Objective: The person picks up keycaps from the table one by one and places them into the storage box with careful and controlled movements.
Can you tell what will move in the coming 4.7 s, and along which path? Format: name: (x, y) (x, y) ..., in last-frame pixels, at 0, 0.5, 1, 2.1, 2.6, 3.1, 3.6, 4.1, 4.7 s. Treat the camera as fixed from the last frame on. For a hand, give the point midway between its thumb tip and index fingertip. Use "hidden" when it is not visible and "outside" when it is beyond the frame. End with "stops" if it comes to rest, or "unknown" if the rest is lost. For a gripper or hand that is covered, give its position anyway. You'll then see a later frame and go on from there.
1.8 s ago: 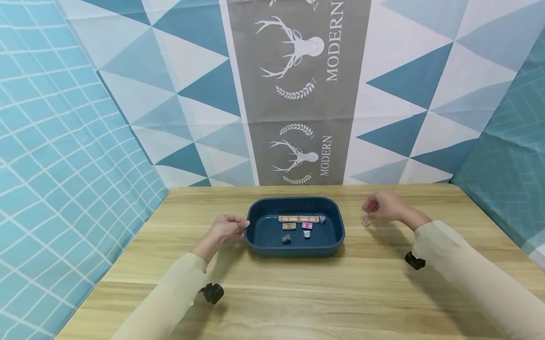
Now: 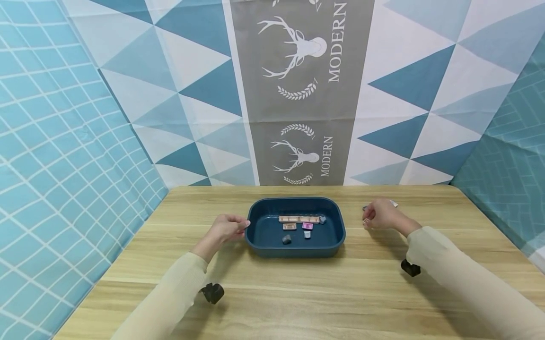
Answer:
small square tan keycap: (366, 223) (367, 223) (369, 221) (369, 215) (367, 213) (367, 211) (365, 210) stops
right hand: (362, 226) (364, 224) (366, 221) (365, 218) (364, 217) (364, 214) (363, 211) stops

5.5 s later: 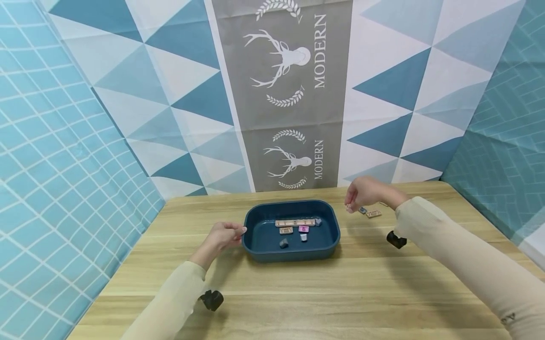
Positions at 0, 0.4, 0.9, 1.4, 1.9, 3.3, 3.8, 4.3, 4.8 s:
small square tan keycap: (349, 209) (342, 209) (335, 211) (326, 215) (319, 220) (319, 233) stops
right hand: (345, 209) (339, 210) (332, 212) (321, 216) (316, 218) (311, 224) (316, 218) (336, 212) (355, 208)

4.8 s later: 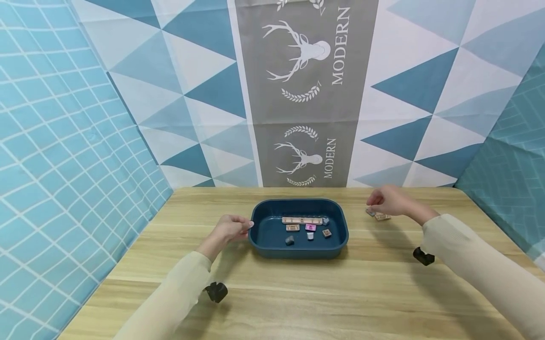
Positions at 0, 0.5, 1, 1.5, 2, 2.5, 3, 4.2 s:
right hand: (365, 210) (374, 211) (378, 214) (380, 217) stops

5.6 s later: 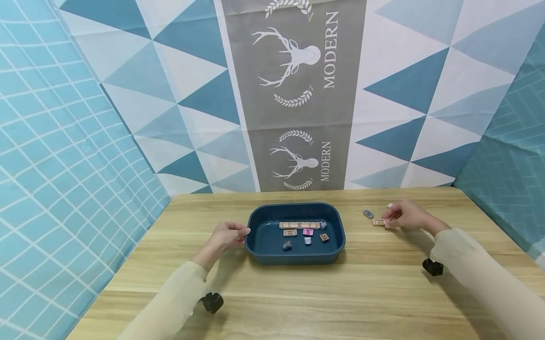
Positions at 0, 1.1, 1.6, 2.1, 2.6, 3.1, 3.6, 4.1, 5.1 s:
long tan keycap: (380, 222) (381, 220) (381, 219) (379, 218) (377, 215) (376, 216) (369, 215) (365, 215) (360, 212)
right hand: (382, 225) (382, 223) (383, 222) (381, 221) (379, 219) (378, 219) (371, 217) (367, 218) (363, 215)

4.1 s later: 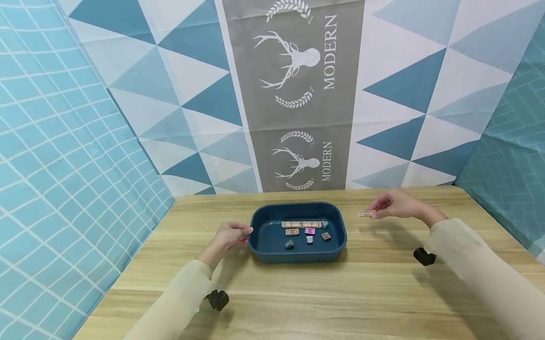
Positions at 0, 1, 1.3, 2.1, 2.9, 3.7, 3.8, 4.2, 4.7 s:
long tan keycap: (366, 213) (361, 211) (360, 211) (353, 208) (344, 206) (334, 207) (333, 207) (327, 208) (318, 211)
right hand: (368, 217) (364, 214) (363, 213) (355, 210) (347, 208) (335, 208) (334, 209) (329, 209) (319, 212)

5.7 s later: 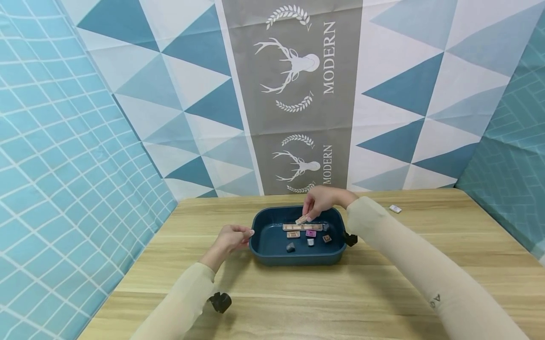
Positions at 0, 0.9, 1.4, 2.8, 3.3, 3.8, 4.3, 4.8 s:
long tan keycap: (302, 219) (304, 238) stops
right hand: (301, 219) (299, 226) (307, 220) (350, 208) (357, 208) (364, 210) (367, 217) (367, 217)

